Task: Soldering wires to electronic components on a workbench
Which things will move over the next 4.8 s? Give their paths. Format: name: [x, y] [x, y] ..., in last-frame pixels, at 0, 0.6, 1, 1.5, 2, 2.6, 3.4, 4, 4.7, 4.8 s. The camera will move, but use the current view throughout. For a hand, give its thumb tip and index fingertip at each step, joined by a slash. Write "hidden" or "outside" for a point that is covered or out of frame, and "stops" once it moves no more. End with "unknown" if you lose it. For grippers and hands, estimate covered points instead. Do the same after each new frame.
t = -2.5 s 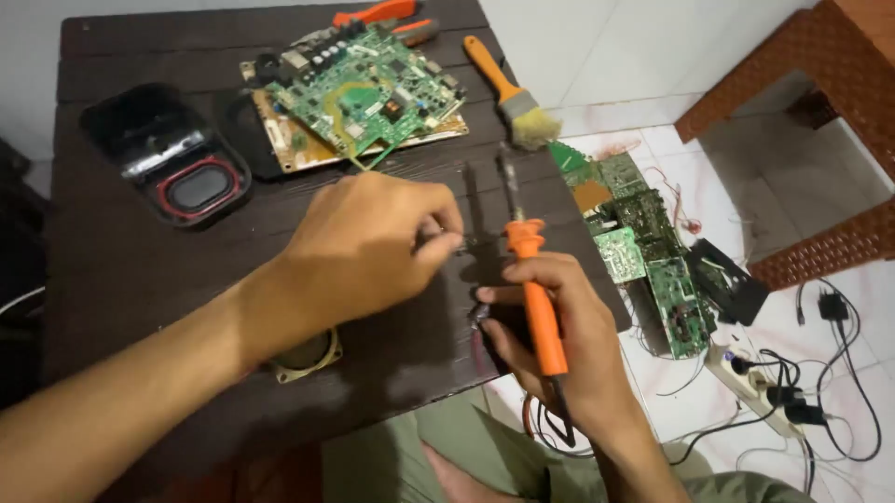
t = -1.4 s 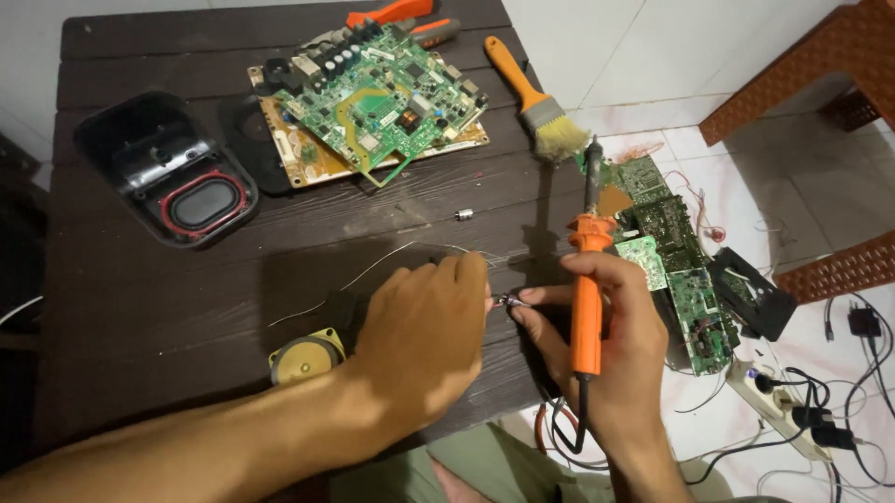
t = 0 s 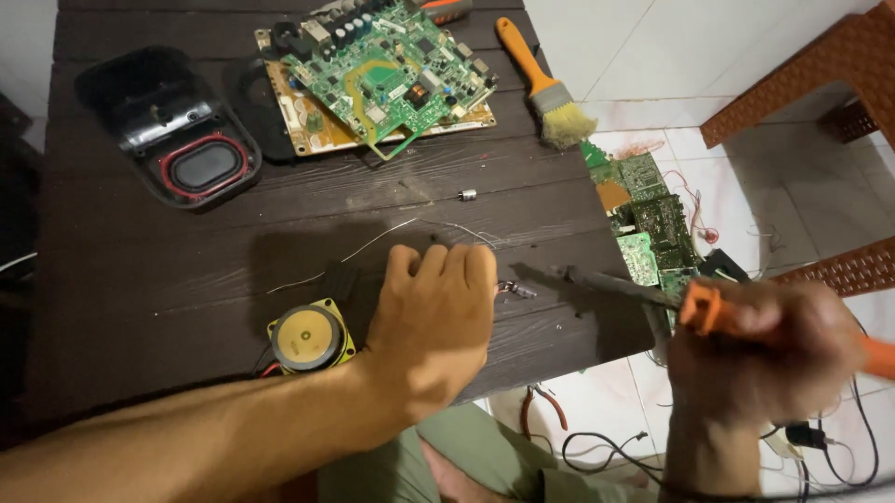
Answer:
orange soldering iron: [727, 313] [674, 253] [672, 254] [672, 251] [672, 249] [596, 274] [603, 163] [631, 277] [595, 262] [592, 262]
small dark component with red wire: [515, 289] [516, 291] [515, 292] [517, 292] [517, 291] [504, 286] [526, 179] [508, 194] stops
left hand: [454, 281]/[473, 295] [461, 279]/[476, 291] [452, 285]/[474, 292] [459, 280]/[475, 292] [466, 277]/[474, 294] [462, 279]/[477, 289] [494, 183]/[481, 180] [489, 182]/[475, 180] [483, 186]/[464, 193] [484, 187]/[462, 195]
right hand: [812, 313]/[789, 353] [705, 225]/[679, 252] [696, 223]/[666, 250] [699, 220]/[677, 253] [696, 210]/[678, 249] [532, 320]/[563, 292] [556, 188]/[563, 159] [640, 292]/[609, 294] [599, 282]/[569, 283] [595, 282]/[567, 285]

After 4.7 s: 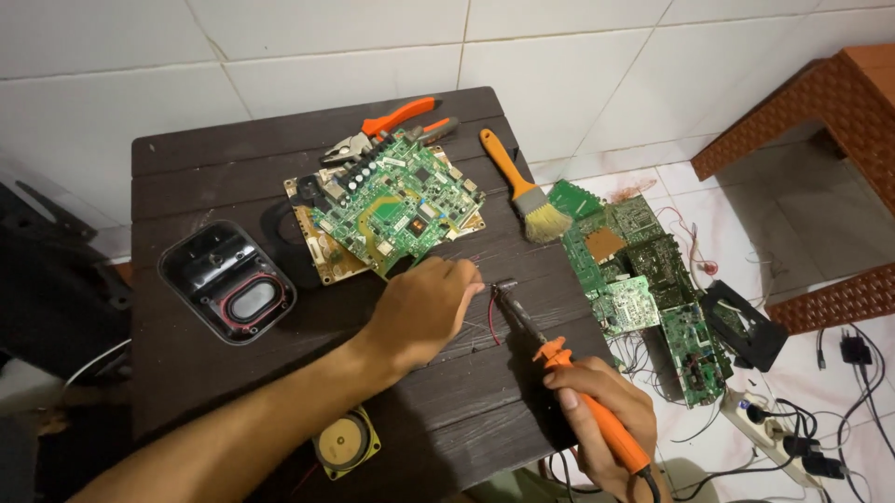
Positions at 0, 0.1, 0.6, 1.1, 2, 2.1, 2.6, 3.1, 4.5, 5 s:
orange soldering iron: [566, 369] [565, 368] [562, 367] [570, 372] [592, 372] [593, 373] [580, 379] [575, 379] [574, 375] [575, 369]
thin silver solder wire: [473, 326] [473, 326] [473, 326] [473, 326] [475, 326] [472, 326] [480, 287] [481, 291] [483, 303] [487, 282]
left hand: [478, 286]/[463, 291] [479, 286]/[461, 293] [476, 284]/[460, 296] [474, 284]/[463, 297] [472, 329]/[462, 321] [455, 324]/[444, 322] [462, 289]/[451, 296] [464, 291]/[457, 293] [476, 306]/[451, 306] [445, 269]/[449, 299]
right hand: [569, 390]/[548, 385] [566, 389]/[547, 386] [565, 389]/[546, 384] [574, 394]/[556, 386] [595, 386]/[579, 376] [597, 391]/[578, 381] [589, 403]/[570, 395] [583, 403]/[564, 394] [583, 397]/[563, 392] [584, 392]/[568, 382]

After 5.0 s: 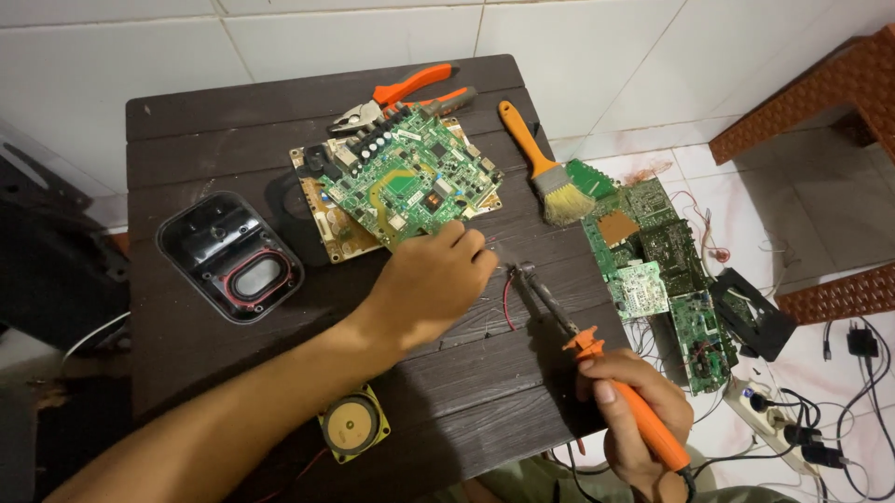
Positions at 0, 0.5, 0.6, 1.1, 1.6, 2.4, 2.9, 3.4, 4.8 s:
thin silver solder wire: [499, 265] [451, 260] [442, 259] [394, 254] [390, 253] [491, 269] [493, 273] stops
left hand: [457, 250]/[461, 282] [454, 250]/[460, 273] [461, 247]/[465, 275] [454, 249]/[452, 276] [456, 258]/[454, 277] [462, 276]/[462, 287] [472, 280]/[473, 289] stops
right hand: [604, 385]/[586, 373] [603, 386]/[604, 366] [605, 386]/[605, 366] [605, 386]/[604, 366] [605, 386]/[604, 366] [604, 387]/[602, 367] [587, 383]/[585, 366] [579, 382]/[577, 368] [608, 388]/[609, 373]

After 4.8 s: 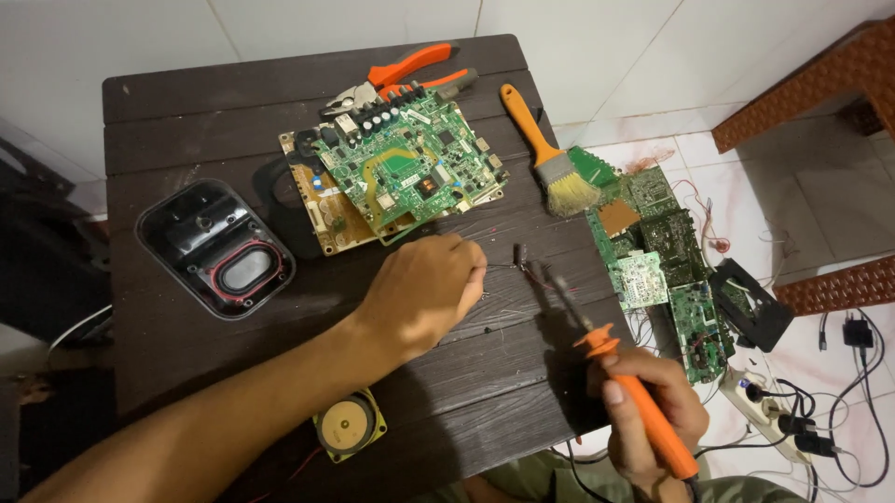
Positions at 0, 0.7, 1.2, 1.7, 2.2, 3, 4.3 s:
orange soldering iron: [613, 363] [577, 306] [593, 362] [587, 371] [589, 365] stops
right hand: [613, 385]/[613, 370] [550, 333]/[552, 308] [590, 402]/[569, 375] [596, 401]/[571, 395] [600, 395]/[574, 387] [600, 394]/[575, 389] [610, 395]/[580, 385]

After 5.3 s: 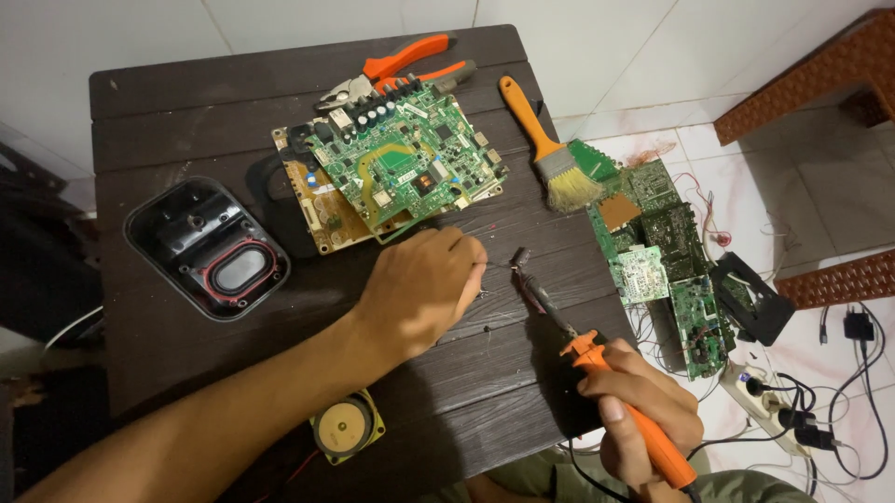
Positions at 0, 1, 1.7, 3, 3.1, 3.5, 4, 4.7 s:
orange soldering iron: [597, 367] [609, 368] [615, 372] [601, 366] stops
thin silver solder wire: [496, 264] [479, 288] [497, 265] stops
left hand: [477, 263]/[469, 270] [475, 294]/[463, 277] [477, 259]/[472, 264] [470, 258]/[462, 264] [469, 257]/[463, 263] [469, 259]/[463, 264] [472, 259]/[459, 265] [478, 262]/[464, 265]
right hand: [612, 400]/[585, 390] [629, 400]/[596, 386] [633, 408]/[602, 392] [619, 397]/[590, 384] stops

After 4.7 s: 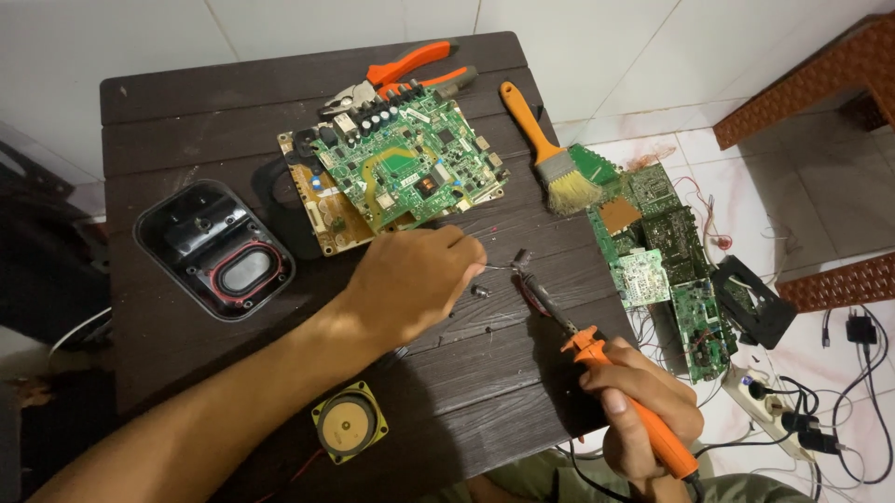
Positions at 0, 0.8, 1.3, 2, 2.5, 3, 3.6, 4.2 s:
left hand: [478, 264]/[464, 267] [473, 262]/[467, 262] [471, 260]/[460, 262] [482, 277]/[474, 274] [468, 260]/[460, 277] [453, 269]/[460, 281] [463, 265]/[462, 280] [462, 261]/[458, 286]

